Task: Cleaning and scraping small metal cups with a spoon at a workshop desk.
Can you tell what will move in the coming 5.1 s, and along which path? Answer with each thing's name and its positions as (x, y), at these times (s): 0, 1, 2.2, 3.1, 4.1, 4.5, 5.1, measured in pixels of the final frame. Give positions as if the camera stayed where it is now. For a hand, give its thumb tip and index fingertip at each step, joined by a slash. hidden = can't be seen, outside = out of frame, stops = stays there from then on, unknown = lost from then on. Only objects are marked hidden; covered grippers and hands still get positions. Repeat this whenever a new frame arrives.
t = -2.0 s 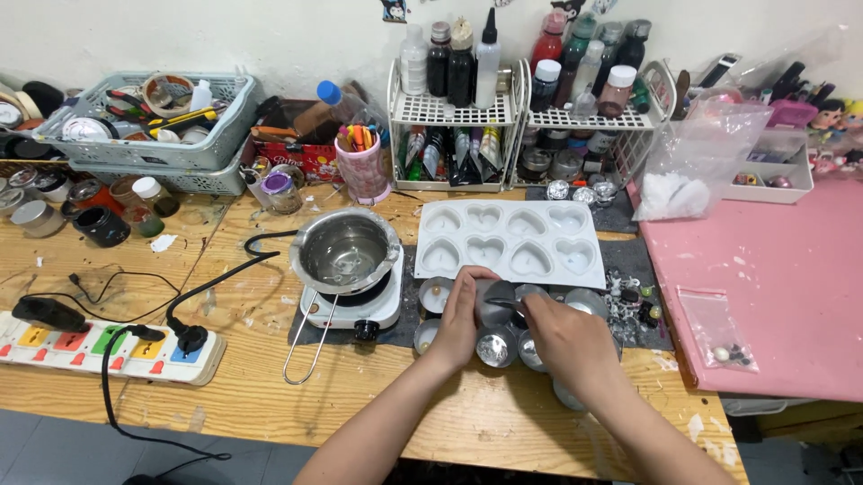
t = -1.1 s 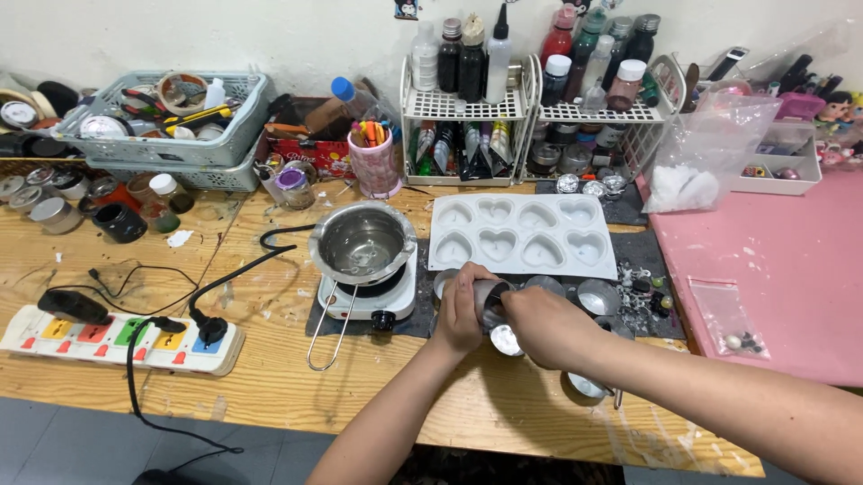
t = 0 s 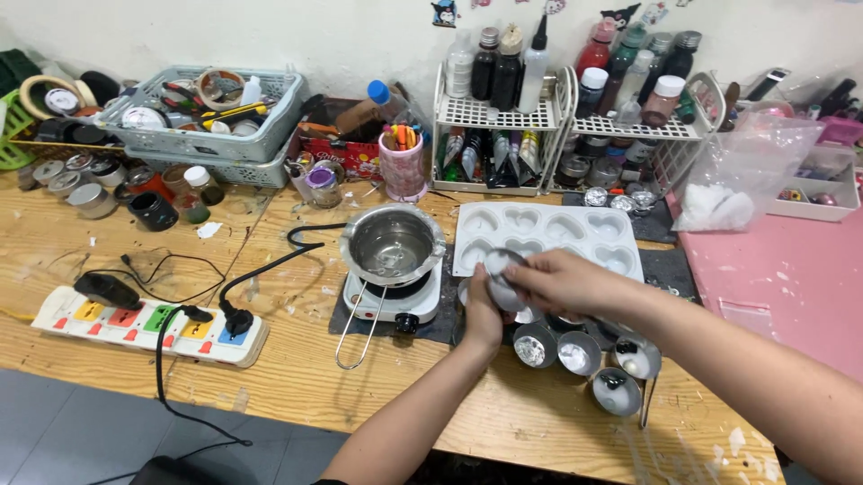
metal spoon: (510, 273) (511, 252) (533, 312) (543, 321) (419, 216) (461, 206) (539, 301)
small metal cup: (504, 280) (516, 292) (524, 311) (524, 304) (520, 291) (520, 289) (530, 302)
left hand: (477, 267)/(505, 278) (489, 267)/(527, 272) (509, 281)/(532, 304) (507, 288)/(531, 294) (490, 268)/(515, 281) (490, 261)/(536, 279) (501, 275)/(535, 284)
right hand: (508, 273)/(525, 301) (527, 260)/(537, 254) (555, 330)/(550, 325) (537, 324)/(548, 334) (411, 230)/(452, 224) (468, 212)/(486, 208) (580, 317)/(582, 312)

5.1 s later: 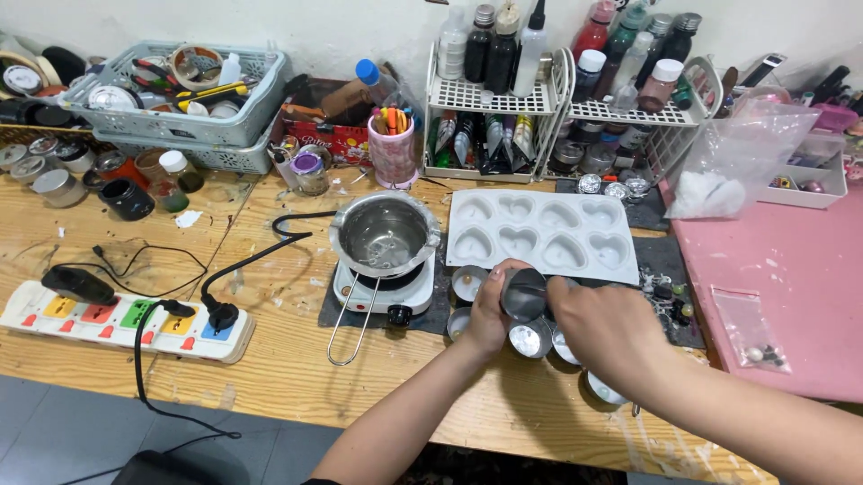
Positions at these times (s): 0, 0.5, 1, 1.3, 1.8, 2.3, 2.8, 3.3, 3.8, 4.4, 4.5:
metal spoon: (534, 292) (521, 287) (527, 292) (531, 299) (526, 309) (527, 299) (530, 298) (523, 259) (423, 205) (539, 269) (546, 281)
small metal cup: (525, 294) (516, 291) (523, 299) (525, 304) (523, 318) (524, 305) (527, 302) (521, 291) (526, 293) (521, 293) (517, 291)
left hand: (495, 266)/(529, 274) (490, 271)/(519, 276) (506, 264)/(531, 289) (513, 269)/(535, 293) (528, 290)/(525, 312) (504, 273)/(529, 287) (513, 269)/(537, 292) (490, 266)/(522, 274) (504, 261)/(516, 292) (495, 261)/(524, 266) (491, 262)/(518, 267)
right hand: (575, 309)/(578, 304) (547, 307)/(549, 305) (555, 317)/(555, 315) (562, 324)/(560, 320) (557, 327)/(556, 325) (552, 320)/(550, 322) (556, 325)/(552, 323) (511, 268)/(539, 299) (431, 212)/(458, 214) (555, 277)/(573, 274) (573, 301)/(586, 295)

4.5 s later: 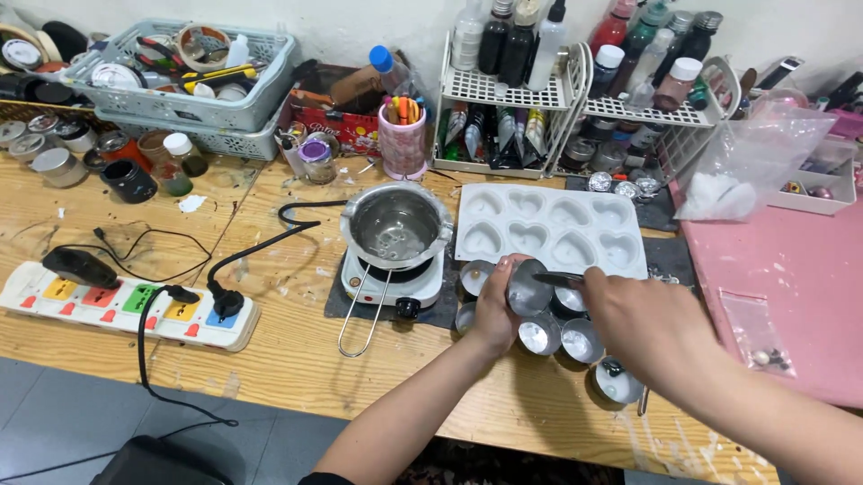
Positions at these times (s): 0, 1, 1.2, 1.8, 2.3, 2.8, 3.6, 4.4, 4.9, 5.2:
metal spoon: (561, 279) (544, 283) (549, 288) (552, 295) (560, 294) (578, 279) (581, 290) (598, 270) (628, 262) (601, 204)
small metal cup: (529, 288) (531, 300) (533, 305) (534, 306) (528, 297) (538, 289) (549, 335) (547, 326) (555, 332) (561, 344)
translucent white wax disc: hidden hidden hidden hidden (531, 295) (547, 283) (561, 284) (548, 277) (559, 283) (528, 241)
left hand: (502, 258)/(529, 264) (518, 266)/(536, 283) (523, 271)/(543, 289) (526, 274)/(552, 290) (522, 264)/(547, 284) (526, 256)/(544, 270) (560, 291)/(560, 281) (537, 271)/(550, 271) (542, 275)/(574, 260) (544, 283)/(573, 274)
right hand: (589, 301)/(601, 295) (573, 310)/(574, 310) (578, 310)/(576, 307) (592, 311)/(588, 306) (592, 309)/(599, 305) (587, 290)/(607, 298) (599, 300)/(600, 297) (607, 295)/(612, 300) (578, 290)/(579, 282) (546, 229)/(552, 221)

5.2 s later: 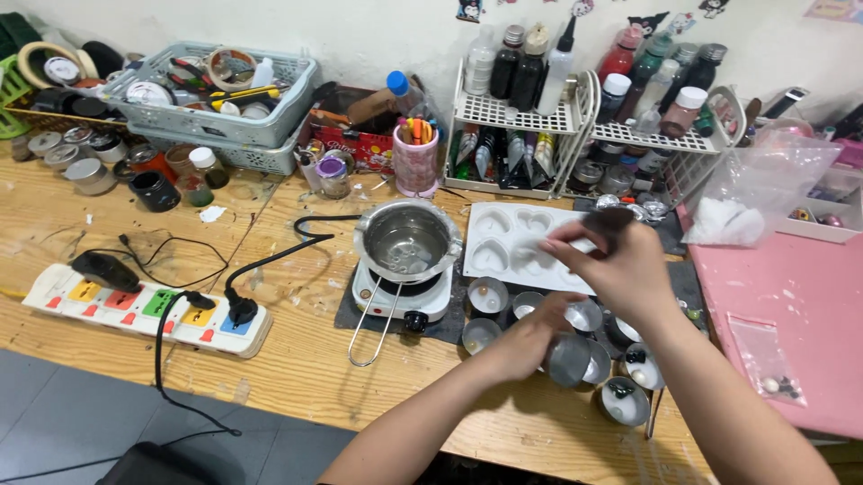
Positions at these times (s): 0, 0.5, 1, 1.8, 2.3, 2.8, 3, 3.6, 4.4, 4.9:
metal spoon: (608, 222) (412, 207) (428, 198) (616, 296) (652, 302) (551, 358) (562, 346) (552, 360) (591, 328) (610, 308)
small metal cup: (568, 358) (568, 358) (561, 345) (550, 311) (574, 324) (528, 400) stops
translucent white wax disc: (537, 256) (431, 240) (412, 249) stops
left hand: (552, 297)/(580, 291) (567, 312)/(566, 313) (551, 303)/(568, 302) (530, 279)/(553, 277) (520, 264)/(534, 266) (526, 315)/(523, 308) (512, 329)/(516, 315) (518, 319)/(522, 313) (544, 318)/(541, 311) (487, 353)/(481, 334)
right hand: (554, 245)/(560, 237) (427, 225)/(432, 208) (430, 218)/(452, 206) (574, 304)/(586, 302) (605, 322)/(610, 317) (539, 376)/(554, 360) (561, 362)/(569, 342) (558, 368)/(554, 354) (602, 347)/(609, 333) (613, 325)/(615, 316)

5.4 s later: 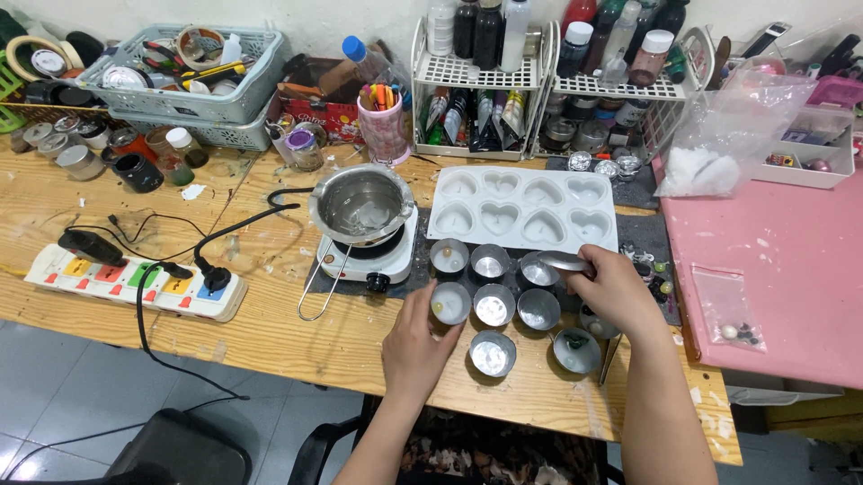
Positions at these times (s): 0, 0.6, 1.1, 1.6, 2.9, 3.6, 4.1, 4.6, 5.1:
metal spoon: (566, 263) (536, 257) hidden hidden (685, 247) (616, 241) (568, 242) (511, 253) (502, 263)
small metal cup: (450, 303) (534, 307) (524, 301) (524, 305) (511, 245) (503, 245) (499, 238) (500, 245) (491, 251)
left hand: (462, 327)/(430, 286) (530, 293)/(536, 239) (526, 303)/(528, 248) (520, 306)/(530, 253) (522, 275)/(514, 218) (524, 264)/(507, 220) (481, 224)/(503, 216) (469, 219)/(504, 206) (469, 220)/(504, 238)
right hand: (569, 276)/(574, 273) (525, 291)/(526, 262) (517, 290)/(518, 263) (525, 297)/(523, 270) (667, 260)/(681, 256) (615, 247)/(617, 241) (573, 255)/(568, 242) (543, 270)/(539, 260) (528, 277)/(526, 271)

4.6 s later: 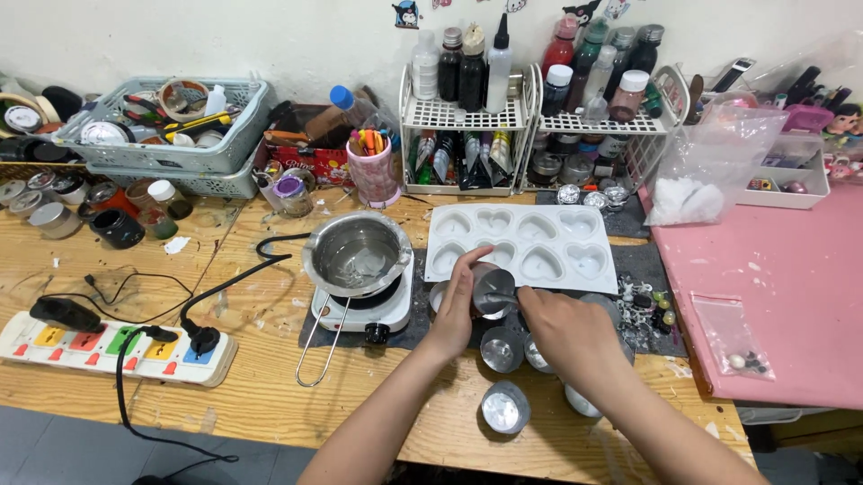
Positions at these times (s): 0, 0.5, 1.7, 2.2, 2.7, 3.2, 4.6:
metal spoon: (503, 298) (494, 307) (491, 305) (493, 308) (489, 300) (496, 303) (378, 226)
small metal cup: (492, 292) (483, 297) (480, 306) (490, 312) (477, 304) (488, 302) (485, 290)
left hand: (459, 268)/(492, 251) (459, 267)/(495, 282) (456, 279)/(480, 287) (486, 284)/(497, 308) (454, 281)/(482, 287) (465, 270)/(486, 291) (459, 268)/(477, 281)
right hand: (536, 314)/(531, 304) (521, 320)/(519, 314) (500, 311)/(512, 319) (520, 328)/(515, 324) (482, 321)/(501, 333) (492, 316)/(510, 330) (379, 253)/(406, 228)

